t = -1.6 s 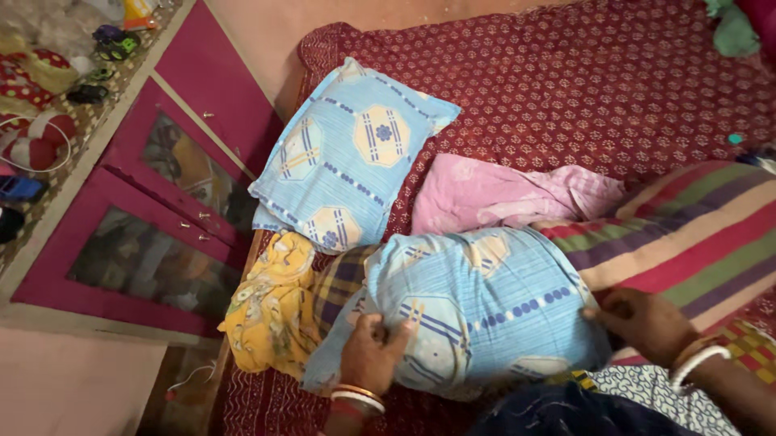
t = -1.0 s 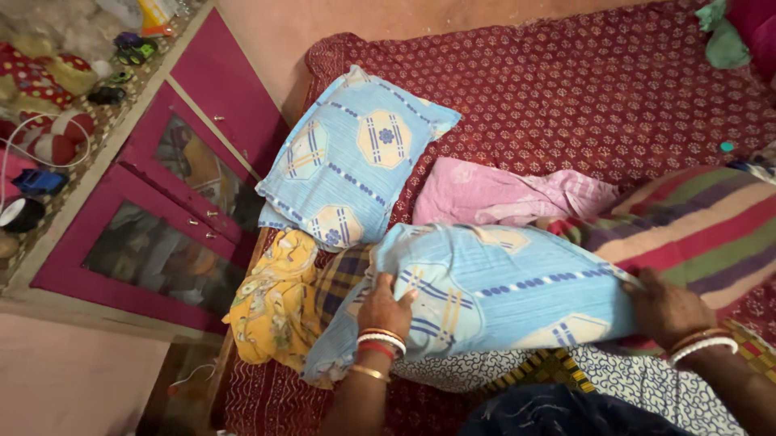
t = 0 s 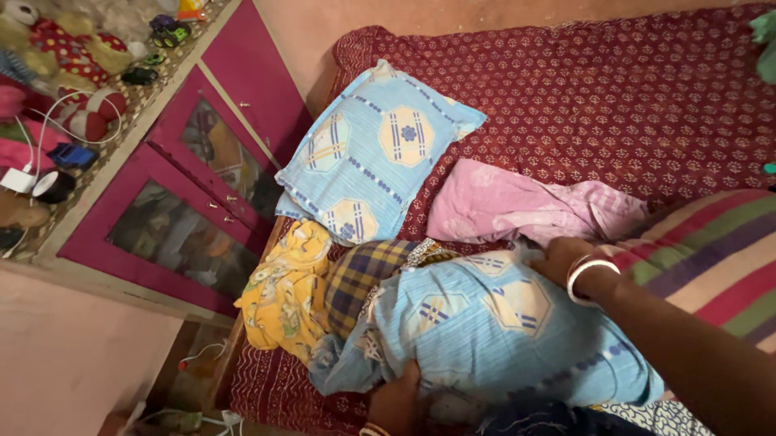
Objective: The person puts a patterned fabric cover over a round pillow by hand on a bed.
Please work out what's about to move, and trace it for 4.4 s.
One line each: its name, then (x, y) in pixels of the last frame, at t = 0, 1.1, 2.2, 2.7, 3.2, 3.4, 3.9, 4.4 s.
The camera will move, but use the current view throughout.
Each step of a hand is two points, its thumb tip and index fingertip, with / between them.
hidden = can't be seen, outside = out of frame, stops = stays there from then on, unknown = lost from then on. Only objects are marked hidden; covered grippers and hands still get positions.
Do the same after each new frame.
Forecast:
light blue patterned bolster cover: (491, 329) (518, 327) (543, 303) (548, 247) (486, 304) (482, 298) (483, 310) (516, 308)
striped bolster pillow: (673, 279) (695, 285) (706, 295) (721, 231) (675, 285) (674, 281) (665, 276) (737, 280)
left hand: (435, 395)/(412, 362) (458, 289)/(423, 233) (489, 293)/(452, 259) (469, 245)/(448, 220) (445, 342)/(441, 341) (443, 350)/(443, 346) (453, 376)/(454, 366) (471, 298)/(441, 277)
right hand: (530, 259)/(549, 258) (608, 263)/(622, 242) (741, 252)/(748, 263) outside (752, 330)/(760, 336) (688, 252)/(693, 256) (587, 261)/(597, 271) (670, 295)/(674, 287)

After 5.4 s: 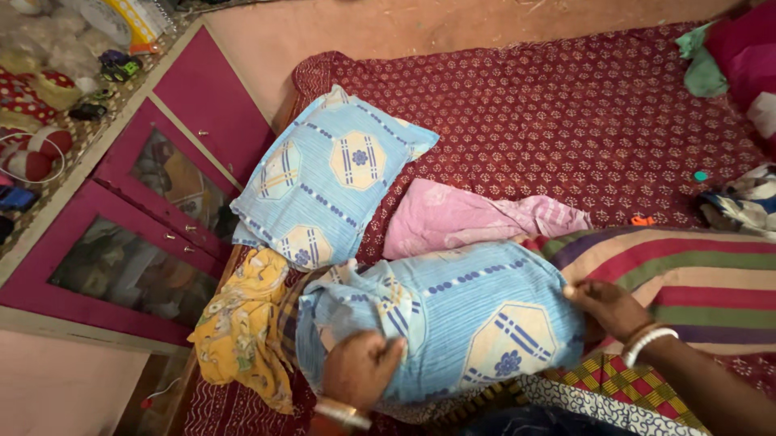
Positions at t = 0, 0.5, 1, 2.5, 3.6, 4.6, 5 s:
light blue patterned bolster cover: (443, 321) (455, 312) (451, 314) (439, 323) (463, 330) (463, 328) (466, 314)
striped bolster pillow: (618, 281) (626, 274) (626, 284) (620, 275) (633, 274) (634, 282) (632, 285)
left hand: (401, 343)/(377, 365) (442, 382)/(425, 396) (361, 316)/(355, 310) (402, 354)/(383, 328) (408, 399)/(402, 385) (406, 367)/(394, 351) (414, 345)/(394, 329)
right hand: (569, 290)/(572, 290) (612, 301)/(622, 305) (524, 320)/(517, 311) (510, 295)/(493, 279) (521, 238)/(529, 235) (589, 292)/(603, 289) (629, 288)/(643, 291)

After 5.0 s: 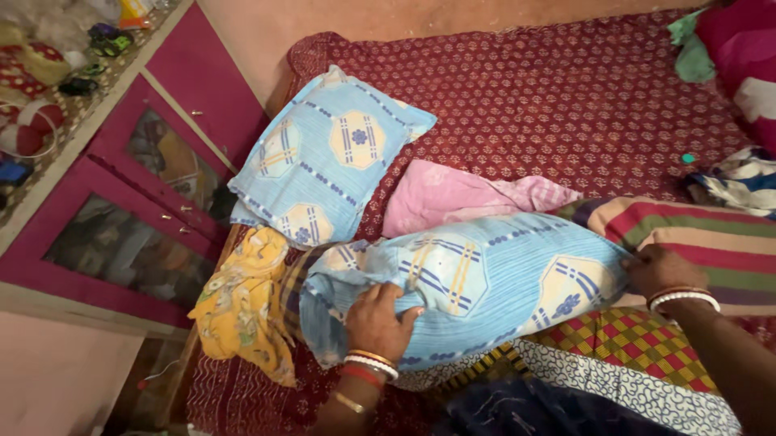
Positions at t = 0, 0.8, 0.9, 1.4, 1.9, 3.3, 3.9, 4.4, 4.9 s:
light blue patterned bolster cover: (467, 285) (477, 275) (475, 275) (461, 282) (464, 268) (491, 224) (476, 272) (465, 258) (468, 259)
striped bolster pillow: (630, 248) (632, 240) (631, 238) (620, 235) (613, 236) (631, 252) (618, 231) (608, 238) (616, 237)
left hand: (419, 312)/(399, 297) (463, 331)/(461, 333) (443, 330)/(440, 329) (391, 350)/(374, 337) (411, 356)/(402, 357) (427, 268)/(422, 266) (371, 285)/(367, 263) (382, 282)/(379, 264) (372, 272)/(370, 261)
right hand: (623, 259)/(636, 263) (460, 308)/(432, 297) (457, 293)/(442, 287) (463, 275)/(441, 260) (433, 335)/(403, 275) (499, 181)/(501, 170) (439, 270)/(427, 250) (448, 285)/(430, 271) (437, 289)/(415, 281)

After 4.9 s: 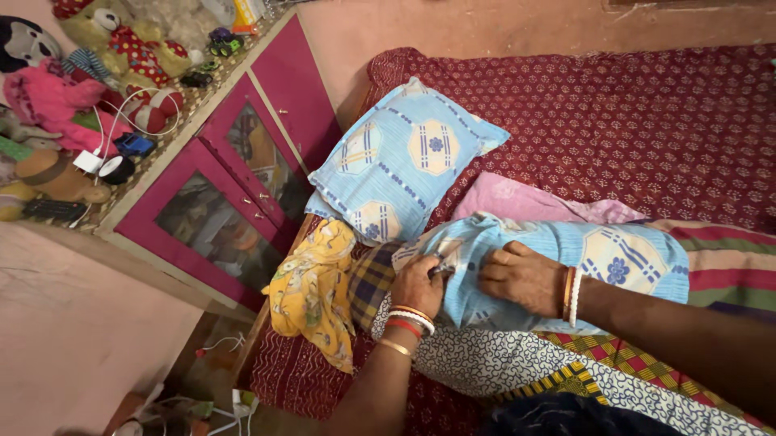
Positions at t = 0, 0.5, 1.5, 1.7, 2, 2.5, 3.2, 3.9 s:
light blue patterned bolster cover: (540, 269) (535, 271) (535, 289) (539, 286) (543, 283) (559, 279) (570, 292) (558, 300)
striped bolster pillow: (703, 266) (700, 268) (715, 282) (719, 274) (724, 272) (748, 276) (742, 268) (693, 246)
left hand: (439, 271)/(437, 259) (450, 271)/(445, 263) (497, 290)/(480, 265) (493, 294)/(477, 269) (494, 287)/(481, 263) (501, 294)/(484, 257) (522, 312)/(519, 312) (491, 330)/(481, 340)
right hand: (504, 294)/(482, 284) (534, 295)/(515, 279) (563, 264)/(574, 269) (644, 262)/(664, 275) (678, 291)/(685, 290) (695, 324)/(713, 323) (552, 263)/(549, 246) (502, 283)/(486, 275)

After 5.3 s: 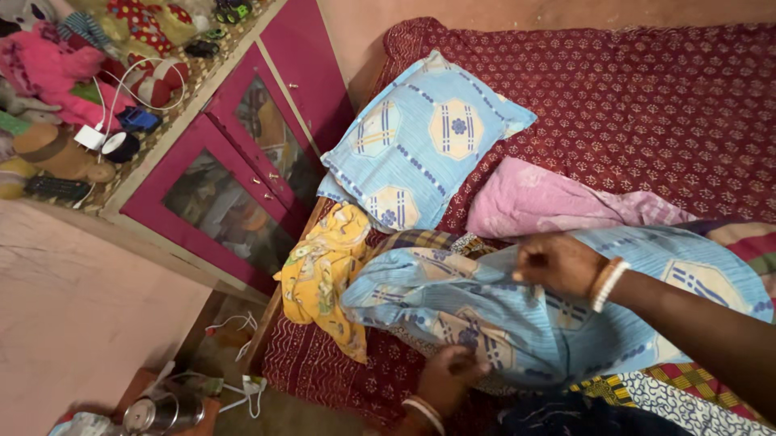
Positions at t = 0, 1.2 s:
light blue patterned bolster cover: (564, 305) (545, 263)
striped bolster pillow: (746, 252) (775, 277)
left hand: (482, 364)/(475, 360) (487, 309)/(479, 307)
right hand: (517, 277)/(523, 273) (541, 283)/(545, 263)

